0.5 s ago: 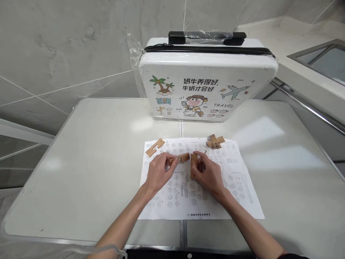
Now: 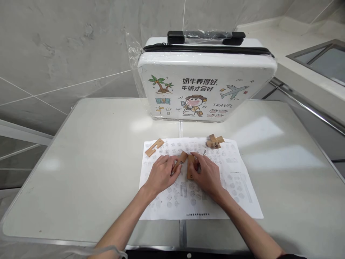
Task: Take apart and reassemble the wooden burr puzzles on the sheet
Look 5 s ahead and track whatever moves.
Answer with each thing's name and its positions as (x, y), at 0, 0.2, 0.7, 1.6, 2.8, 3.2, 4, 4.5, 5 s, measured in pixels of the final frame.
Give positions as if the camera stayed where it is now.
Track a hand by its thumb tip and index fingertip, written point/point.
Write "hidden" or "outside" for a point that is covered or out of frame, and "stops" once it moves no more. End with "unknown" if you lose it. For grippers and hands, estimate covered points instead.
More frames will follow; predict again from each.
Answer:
flat notched wooden puzzle piece: (182, 158) (180, 158) (172, 154) (160, 147) (157, 149) stops
flat notched wooden puzzle piece: (190, 167) (188, 167) (178, 160) (168, 150) (164, 151) stops
cross-shaped wooden burr puzzle: (214, 142) (214, 142) (214, 142) (214, 142) (216, 142) (199, 156) (184, 174) (183, 170) (182, 165)
left hand: (180, 165)/(180, 162) (179, 165)/(180, 162) (180, 166)/(182, 159) (168, 154)/(168, 150) (179, 169)/(183, 170) (182, 169)/(179, 155) (186, 185)/(182, 155) (186, 181)/(180, 158) (186, 179)/(177, 155)
right hand: (192, 162)/(190, 155) (190, 162)/(189, 155) (191, 166)/(181, 159) (190, 166)/(182, 160) (220, 142)/(214, 150) (198, 160)/(197, 179) (187, 182)/(188, 192) (186, 175)/(185, 173) (188, 169)/(185, 167)

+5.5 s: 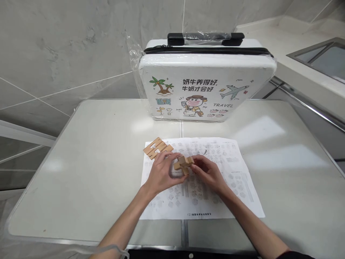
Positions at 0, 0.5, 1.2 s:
left hand: (185, 174)/(182, 156) (184, 170)/(184, 153) (179, 163)/(178, 161)

